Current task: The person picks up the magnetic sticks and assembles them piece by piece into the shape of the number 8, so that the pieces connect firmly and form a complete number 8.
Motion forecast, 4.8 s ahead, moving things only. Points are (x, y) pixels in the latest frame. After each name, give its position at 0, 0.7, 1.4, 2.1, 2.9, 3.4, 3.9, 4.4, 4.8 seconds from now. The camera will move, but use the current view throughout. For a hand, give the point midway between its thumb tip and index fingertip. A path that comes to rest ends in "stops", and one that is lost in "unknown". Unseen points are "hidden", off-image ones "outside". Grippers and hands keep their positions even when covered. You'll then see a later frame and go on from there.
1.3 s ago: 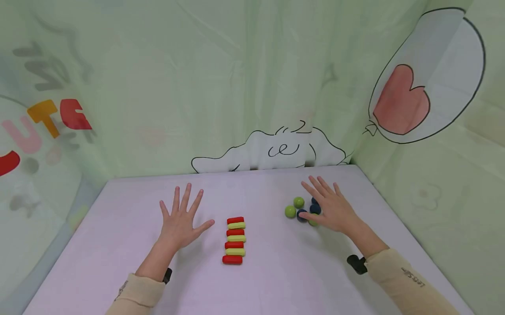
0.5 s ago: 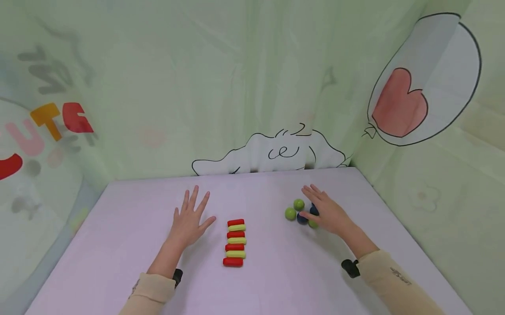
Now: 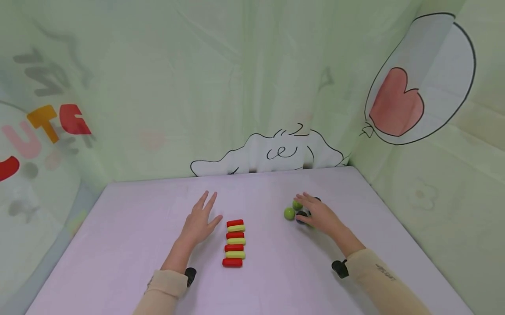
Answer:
red magnetic stick: (235, 223) (235, 223) (235, 223) (238, 221) (244, 219) (248, 219) (251, 217) stops
green magnetic ball: (289, 214) (289, 214) (288, 213) (282, 214) (274, 215) (272, 216) (268, 217) stops
left hand: (231, 204) (239, 211) (245, 220) (246, 221) (252, 218) (257, 218) (261, 217) stops
right hand: (307, 208) (302, 211) (300, 213) (292, 213) (285, 214) (283, 214) (280, 215) stops

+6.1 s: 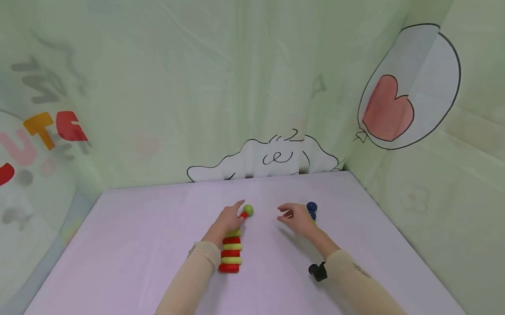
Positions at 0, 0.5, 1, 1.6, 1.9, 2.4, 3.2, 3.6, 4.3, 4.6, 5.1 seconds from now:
red magnetic stick: (243, 216) (243, 218) (245, 223) (244, 225) (247, 224) stops
green magnetic ball: (309, 226) (309, 226) (309, 226) (309, 226) (309, 226) (309, 227) (301, 237) (288, 239) (268, 242) (260, 242) (251, 241)
right hand: (289, 213) (305, 216) (317, 217) (321, 220) (320, 223) (322, 226) (313, 237) (301, 239) (281, 241) (273, 241) (264, 239)

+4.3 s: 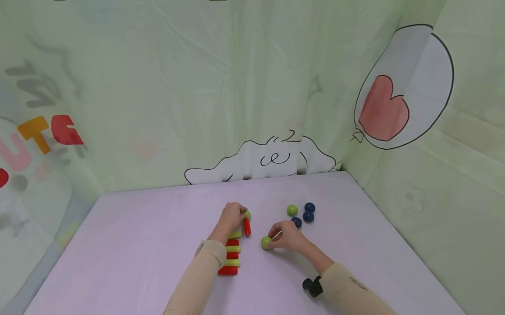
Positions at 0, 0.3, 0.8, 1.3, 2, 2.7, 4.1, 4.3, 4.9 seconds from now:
green magnetic ball: (267, 243) (259, 243) (249, 242) (248, 240) (247, 241) hidden (248, 243) stops
yellow magnetic stick: (234, 234) (234, 234) (234, 234) (234, 234) (234, 234) (233, 235) (259, 220) stops
right hand: (279, 242) (271, 242) (262, 241) (261, 239) (256, 236) (248, 234) (275, 219) (276, 217) (276, 215)

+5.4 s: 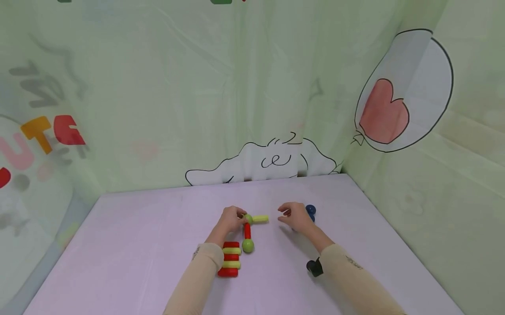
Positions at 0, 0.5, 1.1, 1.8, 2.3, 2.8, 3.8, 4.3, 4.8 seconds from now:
dark blue magnetic ball: (297, 224) (297, 225) (290, 227) (273, 219) stops
right hand: (290, 214) (304, 222) (301, 225) (285, 218) (285, 216) (286, 216) (254, 235) (245, 242) (245, 243)

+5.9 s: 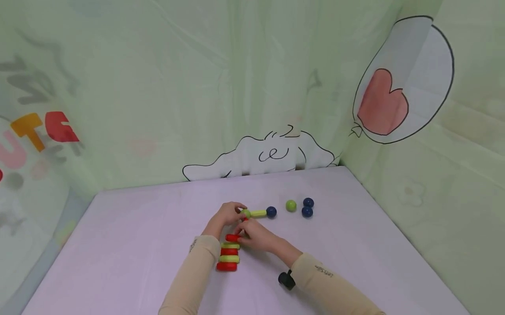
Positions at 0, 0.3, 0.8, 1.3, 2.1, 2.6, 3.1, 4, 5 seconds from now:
red magnetic stick: (234, 238) (239, 236) (257, 236) (261, 240) stops
left hand: (258, 212) (258, 212) (262, 218) (261, 221) (252, 242) (244, 244) (257, 242) (268, 244) (267, 243)
right hand: (249, 238) (250, 235) (265, 237) (271, 240) (273, 242) (274, 242) (277, 242) (295, 212) (300, 210)

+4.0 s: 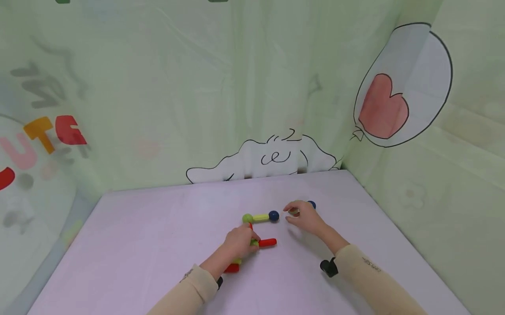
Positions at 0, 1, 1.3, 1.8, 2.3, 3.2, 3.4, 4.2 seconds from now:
green magnetic ball: (294, 210) (292, 213) (290, 219) (288, 229) (284, 236) (276, 238) stops
right hand: (297, 214) (302, 212) (301, 219) (300, 229) (297, 236) (288, 237) stops

